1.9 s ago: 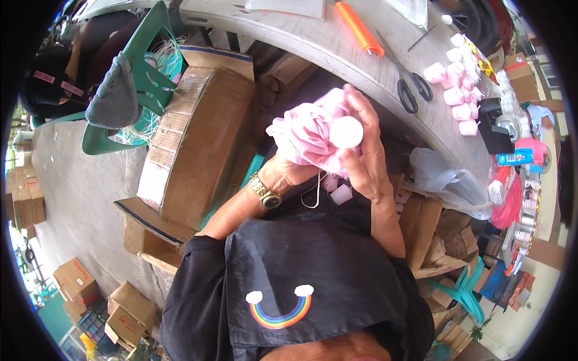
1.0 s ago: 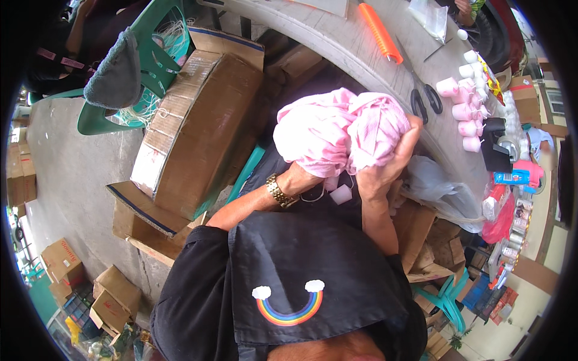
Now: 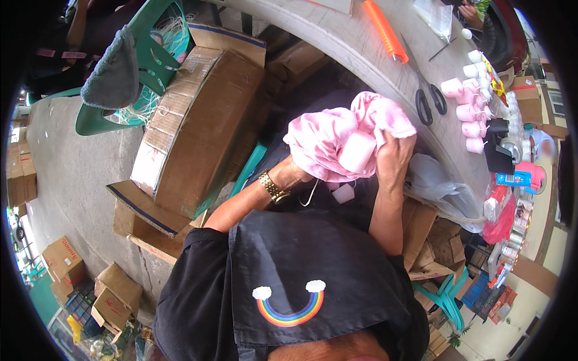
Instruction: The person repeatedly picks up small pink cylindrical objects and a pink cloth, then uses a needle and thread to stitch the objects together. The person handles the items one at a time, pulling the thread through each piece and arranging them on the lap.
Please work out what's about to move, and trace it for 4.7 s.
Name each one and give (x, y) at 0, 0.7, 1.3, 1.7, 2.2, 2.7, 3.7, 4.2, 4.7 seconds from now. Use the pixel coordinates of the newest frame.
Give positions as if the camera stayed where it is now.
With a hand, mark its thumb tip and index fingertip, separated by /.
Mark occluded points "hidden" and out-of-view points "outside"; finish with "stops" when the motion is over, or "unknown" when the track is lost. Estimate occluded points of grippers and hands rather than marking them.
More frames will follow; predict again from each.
pink cloth: (339, 135) (354, 144) (357, 134) (334, 128) (335, 128) (329, 121) (318, 128) (305, 124) (305, 124)
small pink cylindrical candle: (357, 152) (358, 162) (340, 122) (325, 103) hidden hidden (341, 125) (369, 143) (362, 109)
white wick string: (311, 196) (311, 196) (311, 196) (311, 196) (311, 196) (311, 196) (311, 196) (314, 204) (328, 196)
left hand: (350, 167)/(350, 133) (350, 167)/(355, 135) (351, 129)/(344, 111) (320, 95)/(329, 95) (349, 142)/(356, 133) (342, 150)/(351, 137) (363, 147)/(364, 130) (326, 141)/(338, 162) (347, 97)/(363, 119)
right hand: (382, 119)/(384, 112) (391, 130)/(385, 118) (427, 144)/(414, 123) (373, 159)/(382, 132) (366, 138)/(375, 116) (353, 123)/(362, 99) (378, 153)/(375, 125) (364, 144)/(370, 127) (380, 156)/(395, 114)

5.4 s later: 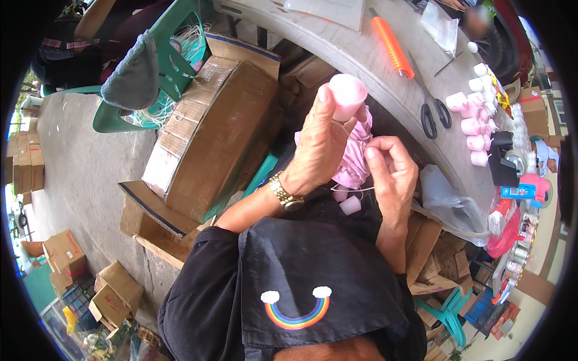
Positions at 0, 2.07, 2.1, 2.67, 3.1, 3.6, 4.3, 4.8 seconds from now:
small pink cylindrical candle: (346, 97) (368, 118) (368, 118) (362, 111) (360, 111) (361, 109) (369, 123) (376, 135)
white wick string: (359, 190) (361, 181) (361, 181) (359, 176) (361, 174) (367, 175) (368, 189) (374, 191)
left hand: (306, 86)/(354, 94) (348, 105)/(380, 109) (348, 105)/(379, 108) (346, 106)/(362, 99) (343, 105)/(361, 94) (350, 110)/(359, 90) (370, 132)/(369, 96) (379, 148)/(376, 105)
right hand: (367, 149)/(369, 148) (380, 132)/(386, 130) (380, 131)/(386, 130) (376, 126)/(383, 124) (381, 134)/(387, 130) (383, 139)/(388, 135) (380, 151)/(383, 149) (384, 152)/(384, 154)

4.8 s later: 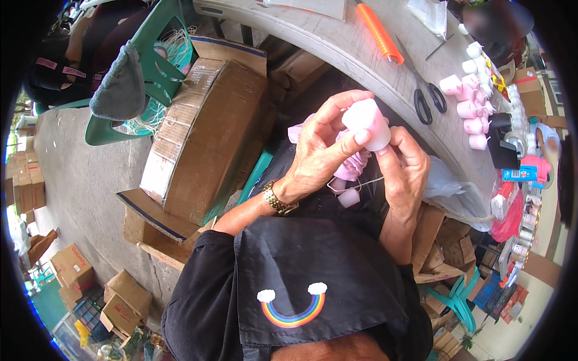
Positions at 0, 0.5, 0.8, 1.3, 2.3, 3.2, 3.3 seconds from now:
small pink cylindrical candle: (367, 125) (372, 128) (366, 122) (365, 122) (362, 117) (367, 132) (369, 140)
left hand: (370, 138)/(365, 93) (374, 138)/(368, 94) (370, 134)/(364, 92) (364, 129)/(363, 91) (354, 118)/(363, 94) (377, 148)/(366, 105) (378, 158)/(371, 113)
right hand: (378, 142)/(377, 144) (379, 142)/(377, 140) (376, 140)/(375, 137) (382, 137)/(376, 141) (380, 136)/(385, 134) (393, 144)/(400, 139) (396, 143)/(399, 133)

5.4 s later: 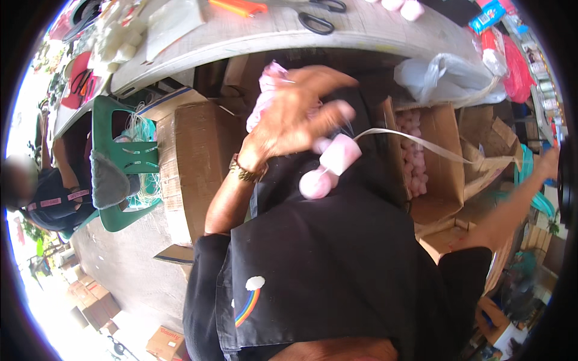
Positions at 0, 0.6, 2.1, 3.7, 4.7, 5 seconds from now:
pink cloth: (271, 90) (271, 90) (254, 100) (236, 87) (249, 83) (257, 73)
small pink cylindrical candle: (340, 154) (293, 145) stops
small pink cylindrical candle: hidden hidden (300, 94) (255, 96) (273, 85) (267, 87)
left hand: (339, 114)/(339, 95) (247, 117)/(244, 117) (284, 112)/(276, 85) (241, 96)/(250, 86) (243, 76)/(255, 61) (246, 81)/(261, 74)

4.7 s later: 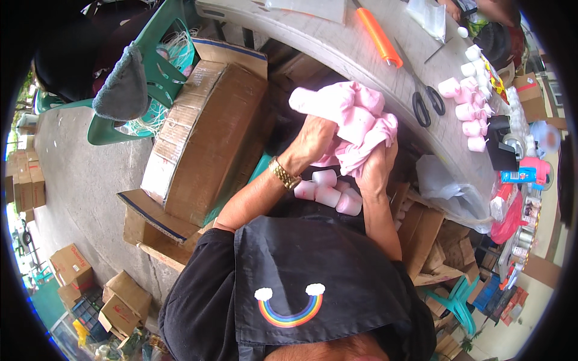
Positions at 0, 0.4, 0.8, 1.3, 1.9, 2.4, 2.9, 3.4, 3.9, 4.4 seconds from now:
pink cloth: (354, 119) (363, 117) (372, 128) (369, 142) (369, 134) (360, 133) (362, 130) (340, 137) (319, 122) (319, 122)
small pink cylindrical candle: (356, 126) (354, 126) (351, 126) (345, 137) (349, 150) (348, 150) (334, 137) (340, 142) (346, 149) (363, 166)
left hand: (344, 102)/(354, 92) (337, 104)/(348, 106) (365, 159)/(360, 112) (354, 148)/(353, 124) (357, 158)/(361, 146) (360, 166)/(355, 148) (345, 145)/(342, 132) (351, 153)/(350, 131) (368, 179)/(368, 149) (377, 172)/(384, 161)
right hand: (372, 128)/(368, 125) (378, 125)/(391, 110) (368, 144)/(386, 120) (373, 144)/(379, 134) (376, 147)/(386, 140) (379, 165)/(381, 156) (365, 151)/(367, 135) (359, 161)/(353, 149) (408, 155)/(400, 141) (422, 147)/(400, 124)

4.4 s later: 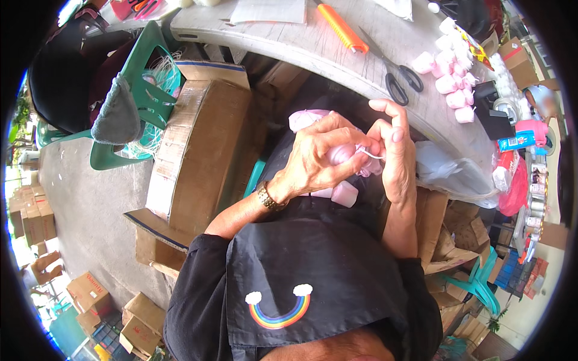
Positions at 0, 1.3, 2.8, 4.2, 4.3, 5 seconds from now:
small pink cylindrical candle: (343, 154) (312, 114) (317, 126) (320, 151) (320, 150) (329, 132)
white wick string: (370, 153) (330, 123) (373, 108) (413, 138) (413, 136) (397, 117)
left hand: (358, 158)/(362, 146) (289, 100)/(323, 96) (301, 109)/(320, 110) (313, 137)/(323, 140) (312, 135)/(324, 139) (347, 141)/(339, 119)
right hand: (394, 123)/(373, 107) (342, 118)/(343, 114) (385, 109)/(383, 106) (437, 18)/(443, 17) (439, 17)/(444, 17) (383, 137)/(384, 141)

